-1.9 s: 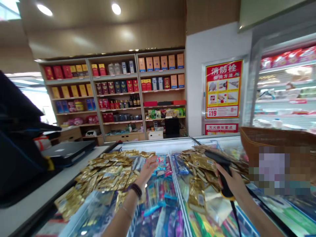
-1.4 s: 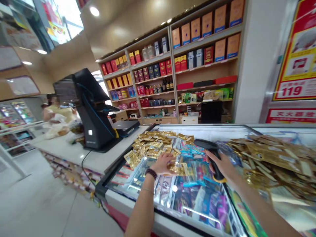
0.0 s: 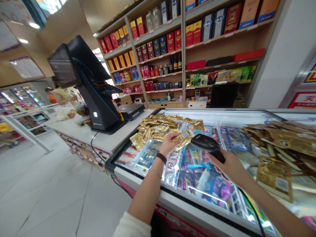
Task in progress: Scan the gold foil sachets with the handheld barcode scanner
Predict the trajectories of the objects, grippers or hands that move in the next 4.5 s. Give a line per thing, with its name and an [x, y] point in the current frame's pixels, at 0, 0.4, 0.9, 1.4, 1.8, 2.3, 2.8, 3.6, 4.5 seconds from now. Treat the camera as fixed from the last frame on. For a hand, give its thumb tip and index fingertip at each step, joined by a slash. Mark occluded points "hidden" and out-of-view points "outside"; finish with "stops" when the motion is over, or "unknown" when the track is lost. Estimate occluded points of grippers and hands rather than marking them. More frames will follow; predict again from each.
black handheld barcode scanner: [211, 147] [212, 146] [306, 156] outside outside [232, 137] [220, 140] [212, 146] outside
gold foil sachet: [184, 139] [184, 138] [206, 139] hidden hidden hidden hidden hidden hidden
gold foil sachet: hidden hidden hidden hidden hidden [173, 134] [188, 138] [185, 137] [206, 138]
gold foil sachet: hidden hidden hidden hidden hidden [180, 139] [194, 144] [194, 144] hidden
left hand: [183, 142]/[181, 136] [182, 142]/[181, 136] [203, 139]/[200, 135] [299, 116]/[274, 108] [205, 128]/[204, 123] [173, 138]/[167, 133] [186, 142]/[184, 138] [185, 141]/[182, 137] [211, 139]/[204, 137]
right hand: [207, 154]/[211, 158] [207, 152]/[214, 160] [292, 145]/[293, 158] outside outside [223, 134]/[227, 144] [214, 144]/[218, 154] [208, 151]/[212, 157] [315, 145]/[315, 162]

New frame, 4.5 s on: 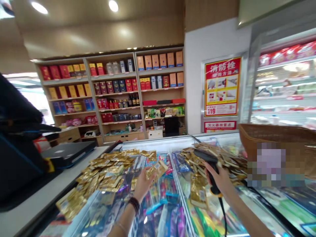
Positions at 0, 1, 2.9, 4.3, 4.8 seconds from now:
black handheld barcode scanner: [211, 167] [202, 166] [154, 180] [245, 180] hidden
gold foil sachet: hidden [149, 179] [133, 177] hidden hidden
left hand: [160, 172]/[156, 170] [148, 174]/[146, 166] [133, 182]/[132, 175] [186, 160]/[181, 154] [113, 178]/[113, 171]
right hand: [202, 163]/[207, 173] [193, 161]/[197, 170] [148, 187]/[157, 194] [233, 172]/[238, 186] unknown

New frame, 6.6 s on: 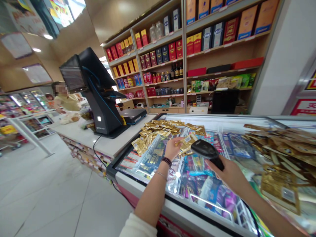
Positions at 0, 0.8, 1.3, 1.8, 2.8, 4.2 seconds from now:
black handheld barcode scanner: [209, 153] [283, 156] outside [286, 147] [199, 153] [216, 154]
gold foil sachet: [188, 142] [202, 144] hidden hidden hidden hidden
gold foil sachet: [187, 151] [187, 151] [187, 151] [192, 147] [178, 140] [179, 142]
left hand: [181, 144]/[184, 139] [199, 142]/[198, 140] [253, 147]/[255, 140] [186, 148]/[182, 139] [174, 140]/[174, 143] [175, 143]/[174, 142]
right hand: [205, 160]/[211, 166] [271, 147]/[266, 157] outside [272, 138]/[268, 148] [195, 158]/[201, 166] [210, 155]/[214, 165]

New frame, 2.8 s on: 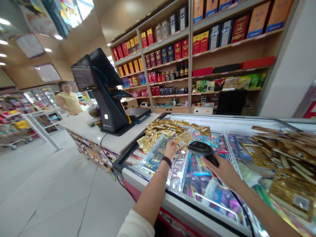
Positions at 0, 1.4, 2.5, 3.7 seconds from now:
black handheld barcode scanner: [205, 153] [223, 155] outside [221, 148]
gold foil sachet: [203, 130] [203, 130] [203, 130] [193, 144]
left hand: [179, 139]/[179, 143] [180, 142]/[179, 142] [224, 144]/[219, 134] [190, 151]/[186, 144]
right hand: [201, 157]/[206, 165] [217, 155]/[221, 165] outside [213, 146]/[216, 156]

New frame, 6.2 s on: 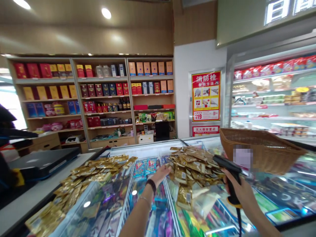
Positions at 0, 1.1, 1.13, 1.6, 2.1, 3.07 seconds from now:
black handheld barcode scanner: [232, 177] [169, 170] [170, 170] [166, 171] [167, 176] hidden
gold foil sachet: hidden hidden hidden [121, 177] [126, 182] [121, 176]
gold foil sachet: hidden hidden hidden [123, 184] [131, 188] [129, 188]
left hand: [174, 171]/[172, 169] [113, 165]/[108, 162] [114, 166]/[108, 163] [120, 180]/[119, 175] [123, 187]/[116, 179] [119, 179]/[115, 181]
right hand: [221, 169]/[225, 182] [163, 169]/[169, 180] [163, 169]/[169, 180] [160, 171]/[164, 182] [160, 175]/[165, 186] unknown

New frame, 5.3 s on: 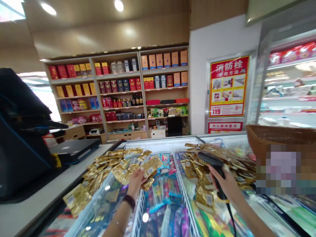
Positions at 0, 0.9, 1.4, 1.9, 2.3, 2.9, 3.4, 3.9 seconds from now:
black handheld barcode scanner: [216, 170] [252, 176] [178, 162] [175, 170] [165, 175] [162, 179] [163, 178] [197, 172]
gold foil sachet: hidden [147, 171] [142, 171] [143, 171] [139, 166] [144, 164] [144, 165] [146, 163]
right hand: [207, 167]/[212, 177] [241, 170]/[245, 184] [172, 162]/[176, 171] [169, 170]/[173, 180] [161, 180]/[166, 190] [158, 186]/[164, 192] [159, 186]/[165, 192] [191, 171]/[195, 181]

